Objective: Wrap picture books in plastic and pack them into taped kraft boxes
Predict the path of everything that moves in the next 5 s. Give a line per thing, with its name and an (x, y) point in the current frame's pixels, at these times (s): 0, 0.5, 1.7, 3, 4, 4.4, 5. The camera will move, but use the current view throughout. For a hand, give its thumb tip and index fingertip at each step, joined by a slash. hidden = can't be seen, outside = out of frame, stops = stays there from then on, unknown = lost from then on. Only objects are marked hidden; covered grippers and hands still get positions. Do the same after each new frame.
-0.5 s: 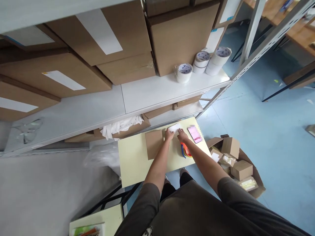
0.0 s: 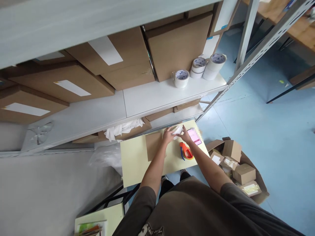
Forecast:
white adhesive label: (178, 130) (178, 136) (173, 140) (165, 155) (164, 159) (119, 156) (103, 166)
white label backing paper: hidden hidden hidden hidden (167, 158) (149, 151) (121, 133)
left hand: (175, 135)/(175, 134) (176, 139)/(174, 138) (174, 140)/(173, 137) (165, 155)/(162, 150) (162, 159)/(163, 156) (112, 163)/(118, 163) (99, 169)/(107, 165)
right hand: (177, 134)/(180, 127) (186, 133)/(187, 129) (181, 138)/(176, 138) (166, 156)/(165, 156) (165, 159)/(168, 158) (154, 151)/(157, 147) (121, 131)/(125, 132)

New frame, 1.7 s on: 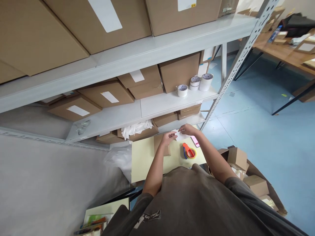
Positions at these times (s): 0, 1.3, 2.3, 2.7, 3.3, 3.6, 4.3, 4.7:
white adhesive label: (176, 134) (168, 143) (167, 145) (134, 143) (122, 152) (127, 146) (156, 144) (160, 144)
white label backing paper: hidden hidden (170, 145) (156, 141) (136, 130) hidden hidden hidden
left hand: (176, 134)/(176, 134) (168, 142)/(167, 140) (166, 145)/(167, 145) (129, 147)/(133, 149) (119, 153)/(123, 152) (128, 151)/(130, 150) (155, 148)/(155, 152) (159, 148)/(158, 153)
right hand: (182, 133)/(178, 133) (169, 142)/(169, 144) (168, 145)/(171, 146) (160, 141)/(163, 139) (136, 129)/(139, 129) (137, 140)/(139, 143) (156, 149)/(159, 150) (163, 149)/(165, 144)

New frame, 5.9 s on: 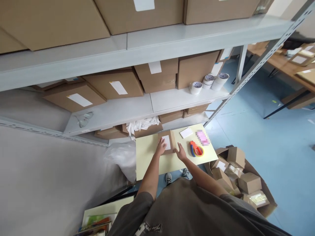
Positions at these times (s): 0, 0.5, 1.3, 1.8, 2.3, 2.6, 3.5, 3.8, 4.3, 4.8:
small kraft box: (167, 142) (164, 141) (214, 146) (252, 166) (237, 156) stops
orange and blue tape dispenser: (196, 149) (196, 149) (196, 149) (196, 149) (196, 149) (196, 149) (196, 149) (196, 149) (196, 148) (195, 143)
white adhesive label: (166, 142) (155, 144) hidden hidden hidden hidden hidden hidden hidden hidden
left hand: (167, 143)/(165, 139) (163, 151)/(159, 145) (227, 162)/(223, 150) (292, 185)/(280, 169) (285, 179)/(274, 165) (264, 165)/(256, 155) (174, 146)/(172, 138) (179, 151)/(177, 143) (185, 160)/(184, 153) (181, 149)/(180, 143)
right hand: (175, 149)/(177, 143) (166, 150)/(167, 147) (230, 167)/(231, 164) (294, 197)/(294, 196) (308, 200)/(308, 196) (282, 175)/(281, 169) (195, 145)/(195, 136) (197, 149)/(199, 142) (194, 153)/(195, 150) (195, 150)/(198, 144)

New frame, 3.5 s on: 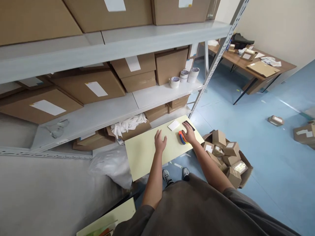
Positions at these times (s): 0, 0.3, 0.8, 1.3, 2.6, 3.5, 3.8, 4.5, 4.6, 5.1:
orange and blue tape dispenser: (183, 137) (183, 137) (185, 137) (183, 130) (159, 95) stops
left hand: (165, 136)/(162, 130) (170, 140)/(167, 134) (177, 148)/(175, 142) (172, 137)/(169, 133) (151, 119)/(135, 115) (173, 115)/(168, 109) (182, 120)/(179, 114) (177, 127)/(173, 122) stops
right hand: (182, 130)/(182, 123) (186, 135)/(186, 129) (184, 141)/(184, 139) (184, 136)/(185, 131) (161, 100)/(160, 96) (191, 110)/(190, 105) (195, 121)/(195, 117) (188, 126)/(190, 122) (187, 128)/(190, 123) (186, 125)/(189, 118)

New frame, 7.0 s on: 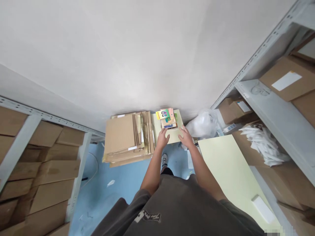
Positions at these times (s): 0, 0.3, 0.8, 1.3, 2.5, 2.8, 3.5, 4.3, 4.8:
yellow and green picture book: (163, 114) (161, 113) (160, 113) (174, 117) (269, 179) (265, 164) (281, 179) (241, 164) (229, 160)
left hand: (169, 135)/(168, 128) (159, 121)/(157, 116) (157, 114)/(156, 114) (168, 117)/(167, 116) (263, 176)/(268, 171) (262, 168)/(265, 165) (274, 184)/(282, 179) (239, 161)/(238, 156) (228, 157)/(226, 156)
right hand: (179, 134)/(178, 126) (168, 123)/(167, 116) (164, 121)/(162, 115) (179, 118)/(181, 114) (269, 185)/(268, 185) (262, 171)/(265, 168) (285, 188)/(283, 182) (246, 171)/(246, 172) (232, 165)/(230, 165)

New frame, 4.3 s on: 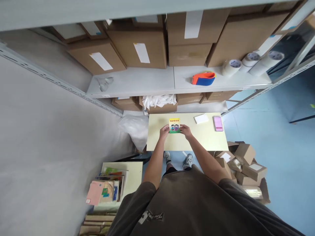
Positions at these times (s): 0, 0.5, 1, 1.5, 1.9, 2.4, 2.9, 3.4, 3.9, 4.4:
orange and blue tape dispenser: (203, 79) (203, 79) (203, 79) (203, 79) (203, 79) (201, 78) (203, 84) (201, 122) (208, 137) (213, 140)
yellow and green picture book: (174, 125) (172, 127) (154, 121) stops
left hand: (171, 128)/(169, 125) (169, 130)/(169, 129) (152, 123)/(152, 120) (159, 119)/(159, 115) (184, 113)/(185, 107) (195, 111)/(199, 102) (179, 115)/(181, 106) (174, 124)/(178, 117) (178, 134)/(181, 129) (174, 144)/(176, 138)
right hand: (179, 128)/(180, 126) (175, 130)/(176, 130) (156, 123)/(157, 122) (174, 121)/(174, 117) (199, 115)/(199, 110) (206, 83)/(204, 74) (204, 90)/(203, 86) (202, 127)/(200, 126) (208, 142)/(206, 139) (196, 139)/(197, 133)

